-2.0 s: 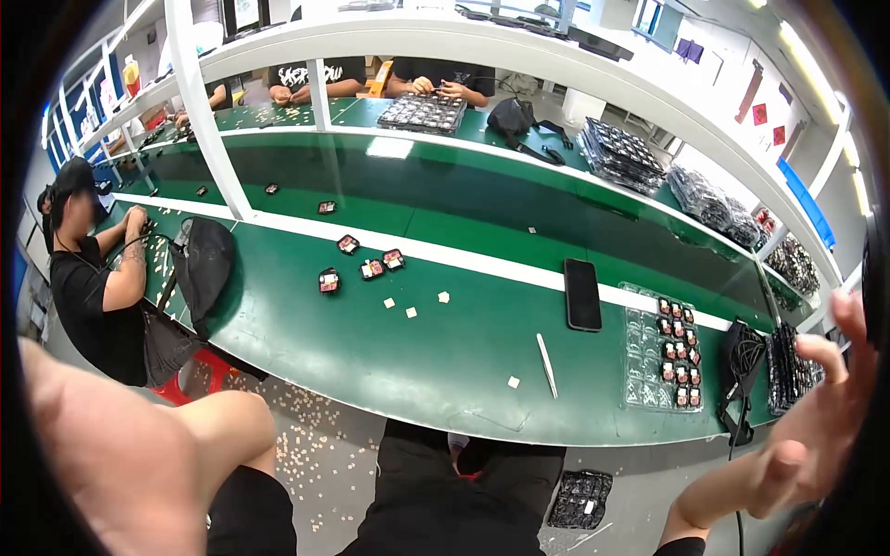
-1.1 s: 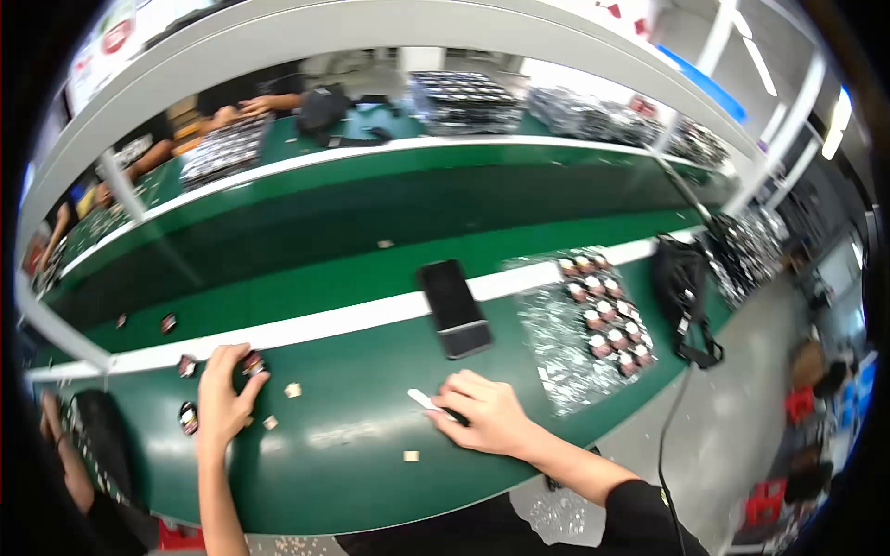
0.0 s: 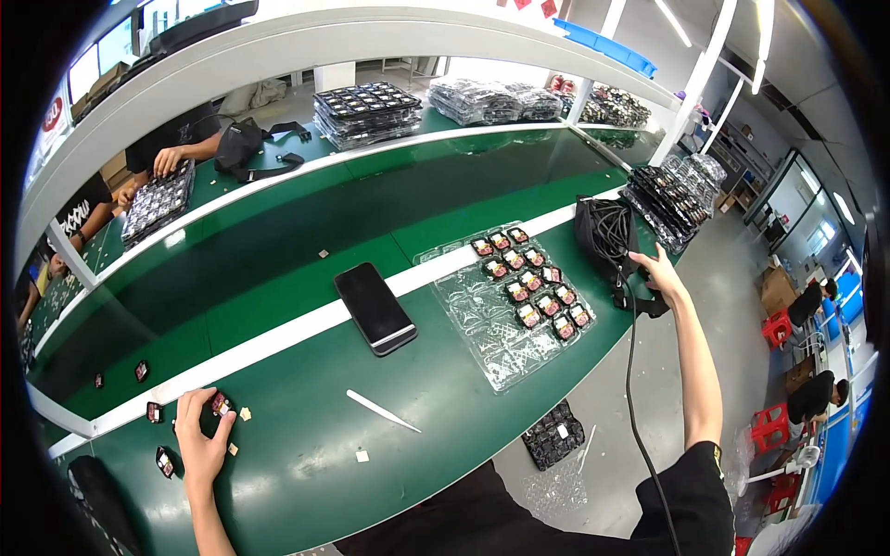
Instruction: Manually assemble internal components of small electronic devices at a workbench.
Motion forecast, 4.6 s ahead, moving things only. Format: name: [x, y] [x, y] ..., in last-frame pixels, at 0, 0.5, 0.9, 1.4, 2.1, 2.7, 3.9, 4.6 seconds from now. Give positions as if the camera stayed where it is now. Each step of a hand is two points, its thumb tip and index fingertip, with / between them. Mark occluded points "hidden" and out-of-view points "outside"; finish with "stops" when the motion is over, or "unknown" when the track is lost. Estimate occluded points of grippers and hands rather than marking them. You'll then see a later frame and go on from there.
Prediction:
metal tweezers: [381, 410] [381, 410] [381, 410] [381, 410] [381, 422] [357, 394] [341, 423] [333, 425]
open black watch case with red circuit board: [221, 404] [219, 405] [221, 410] [253, 419] [259, 416] [262, 409] [295, 436] [294, 433]
left hand: [228, 420]/[212, 396] [225, 416]/[210, 396] [232, 424]/[215, 400] [282, 437]/[254, 388] [283, 424]/[265, 388] [287, 419]/[268, 393] [315, 461]/[302, 422] [316, 459]/[298, 422]
right hand: [631, 257]/[655, 244] [629, 254]/[615, 219] [668, 288]/[664, 287] [419, 457]/[440, 446] [364, 424]/[391, 404] [374, 394]/[374, 388] [337, 424]/[330, 421] [337, 426]/[320, 417]

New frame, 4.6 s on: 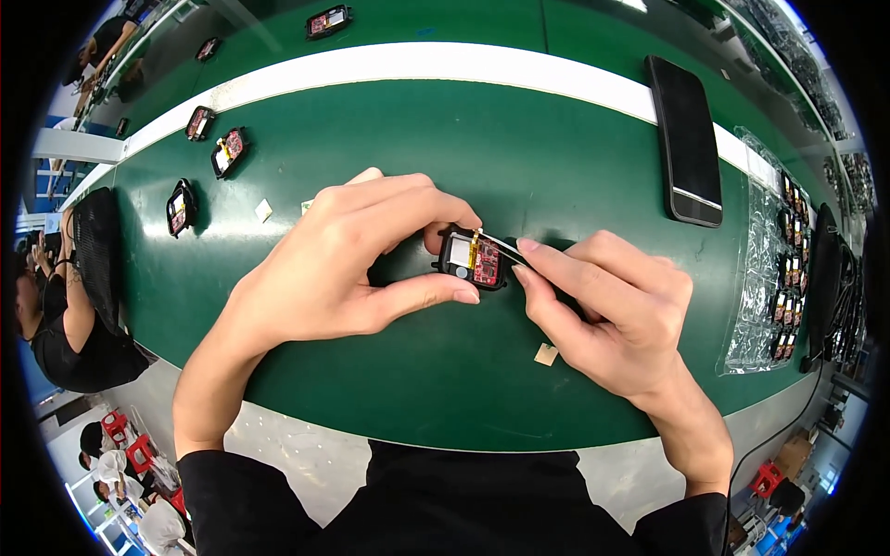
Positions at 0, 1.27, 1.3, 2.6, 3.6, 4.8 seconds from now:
metal tweezers: [535, 268] [543, 280] [544, 280] [514, 260] [775, 370] [567, 271]
open black watch case with red circuit board: [471, 259] [460, 272] [461, 272] [484, 270] [771, 356] [771, 350]
open black watch case with red circuit board: [328, 21] [328, 21] [328, 21] [328, 21] [510, 90] [499, 259]
left hand: [459, 303]/[469, 225] [442, 308]/[463, 245] [441, 308]/[462, 245] [420, 293]/[480, 203] [479, 109]/[505, 53] [468, 294]/[499, 221]
right hand: [535, 270]/[528, 246] [531, 275]/[527, 266] [531, 275]/[527, 267] [481, 293]/[502, 236] [768, 347]/[776, 344] [560, 271]/[554, 256]

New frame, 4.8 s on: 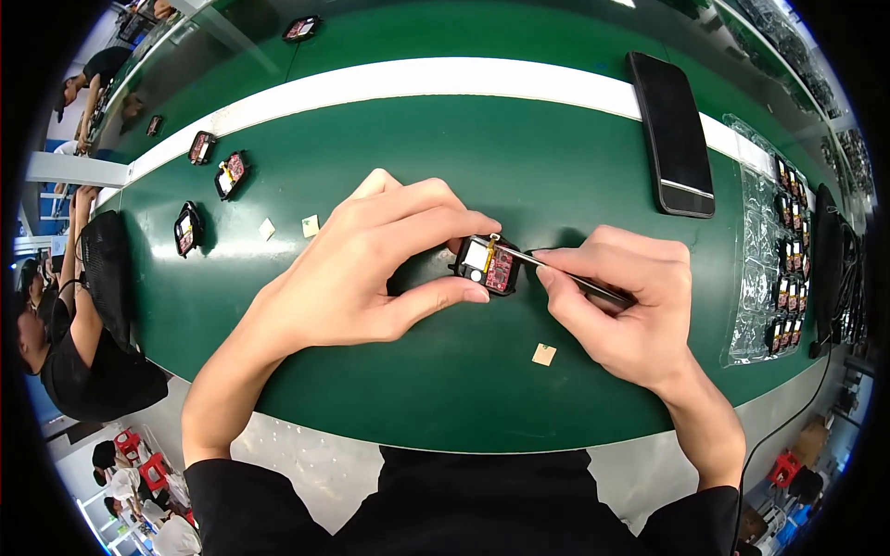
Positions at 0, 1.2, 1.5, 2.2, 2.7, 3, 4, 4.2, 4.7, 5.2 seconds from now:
metal tweezers: [559, 274] [557, 273] [557, 274] [558, 277] [555, 281] [558, 268] [777, 168] [773, 160] [632, 206] [590, 263]
open black watch case with red circuit board: [488, 265] [477, 270] [477, 269] [475, 273] [479, 272] [478, 264] [767, 156] [770, 154] [769, 162] [769, 162]
open black watch case with red circuit board: [302, 28] [302, 28] [302, 28] [302, 28] [302, 28] [302, 28] [444, 9] [432, 11] [507, 217] [520, 262]
left hand: [465, 302]/[491, 229] [450, 310]/[476, 234] [453, 308]/[473, 236] [453, 306]/[477, 246] [458, 307]/[484, 247] [462, 301]/[489, 236] [468, 27]/outside [445, 22]/outside [484, 238]/[526, 146] [486, 285]/[509, 220]
right hand: [553, 274]/[546, 260] [550, 273]/[543, 259] [545, 275]/[535, 254] [546, 276]/[534, 259] [551, 281]/[545, 269] [540, 279]/[538, 246] [760, 157]/[773, 169] [761, 146]/[770, 162] [622, 208]/[604, 191] [579, 263]/[574, 243]

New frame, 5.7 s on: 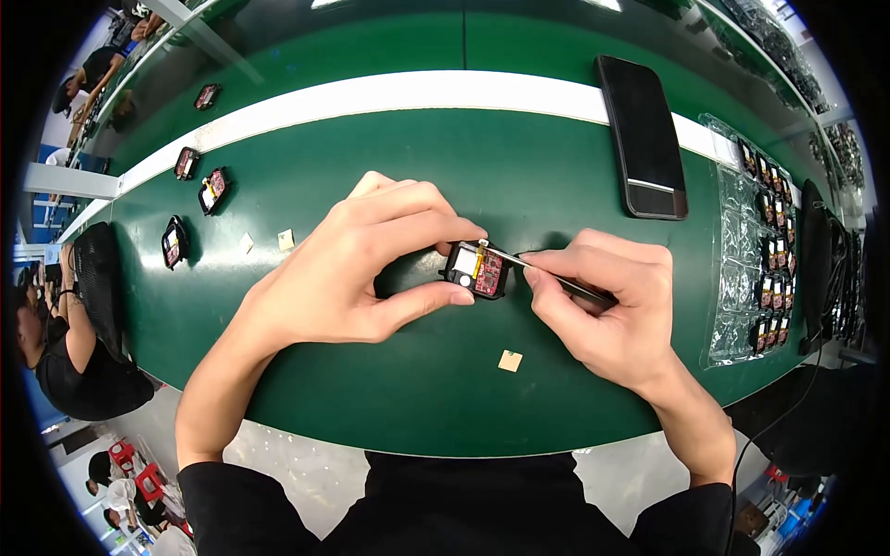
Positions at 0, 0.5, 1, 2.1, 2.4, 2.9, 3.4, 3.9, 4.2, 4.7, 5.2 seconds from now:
metal tweezers: [548, 275] [544, 279] [544, 277] [551, 272] [549, 242] [518, 252] [762, 199] [687, 184] [567, 216] [543, 279] [538, 285]
open black watch case with red circuit board: [477, 270] [476, 267] [468, 273] [467, 267] [477, 266] [492, 280] [754, 192] [753, 200] stops
open black watch case with red circuit board: [207, 96] [207, 96] [207, 96] [207, 96] [207, 96] [207, 96] [281, 69] [480, 293] [466, 302] [465, 285] [467, 282]
left hand: [450, 301]/[477, 238] [451, 298]/[473, 237] [444, 306]/[469, 245] [440, 298]/[473, 237] [460, 297]/[486, 234] [422, 247]/[443, 186] [291, 74]/[287, 54] [435, 285]/[478, 210] [452, 287]/[473, 202] [450, 316]/[462, 248] [449, 320]/[463, 245]
right hand: [538, 275]/[531, 261] [539, 277]/[532, 255] [537, 280]/[527, 261] [548, 273]/[543, 262] [511, 283]/[518, 231] [489, 300]/[519, 249] [741, 195]/[759, 199] [674, 193]/[670, 172] [550, 222]/[540, 195] [531, 280]/[528, 274] [530, 286]/[528, 274]

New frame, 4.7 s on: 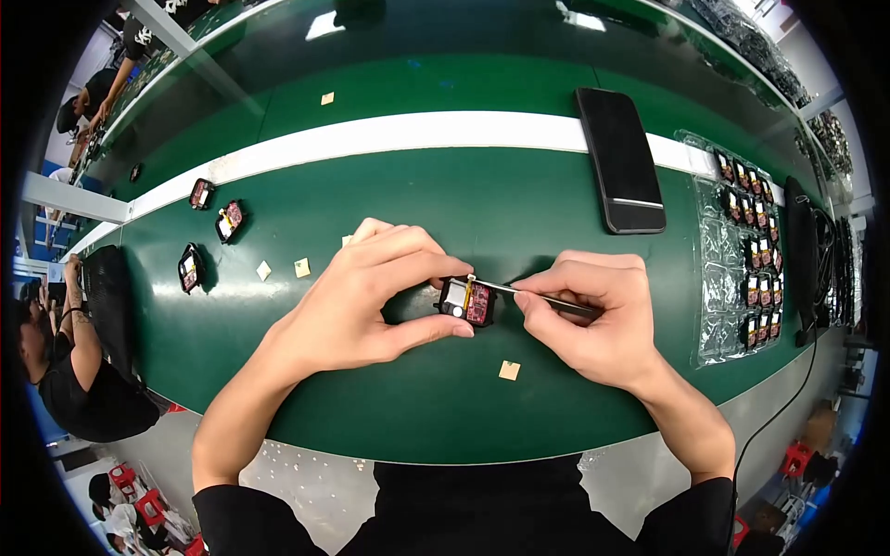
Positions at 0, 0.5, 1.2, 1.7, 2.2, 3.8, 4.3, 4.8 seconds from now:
metal tweezers: [535, 296] [531, 301] [528, 299] [530, 305] [531, 309] [480, 293] [650, 283] [748, 249]
open black watch case with red circuit board: [467, 300] [466, 299] [459, 301] [459, 308] [456, 311] [464, 310] [615, 289] [733, 240]
left hand: [454, 335]/[462, 272] [453, 338]/[463, 270] [442, 339]/[450, 272] [444, 345]/[457, 278] [442, 345]/[451, 286] [465, 394]/[477, 371] outside [260, 248]/[230, 207]
right hand: [525, 298]/[522, 293] [525, 303]/[522, 293] [522, 299]/[516, 289] [525, 305]/[518, 299] [523, 311]/[516, 304] [466, 329]/[473, 277] [608, 314]/[629, 263] [730, 243]/[749, 229]

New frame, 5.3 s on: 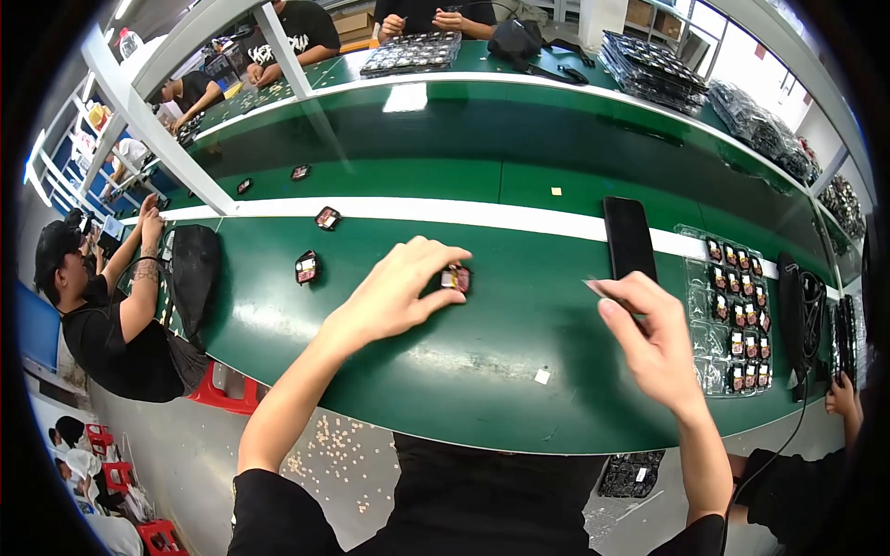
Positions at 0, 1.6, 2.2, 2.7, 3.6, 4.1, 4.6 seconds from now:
metal tweezers: [612, 297] [550, 332] [546, 329] [552, 332] [551, 336] [549, 336] [555, 332]
open black watch case with red circuit board: [455, 279] [504, 331] [505, 329] [500, 334] stops
left hand: [458, 298]/[468, 257] [491, 354]/[509, 308] [491, 349]/[505, 306] [489, 356]/[503, 314] stops
right hand: [602, 306]/[596, 290] [545, 335]/[545, 328] [544, 331]/[541, 318] [545, 332]/[542, 328] [545, 334]/[542, 332] [544, 335]/[540, 335] [550, 333]/[545, 329]

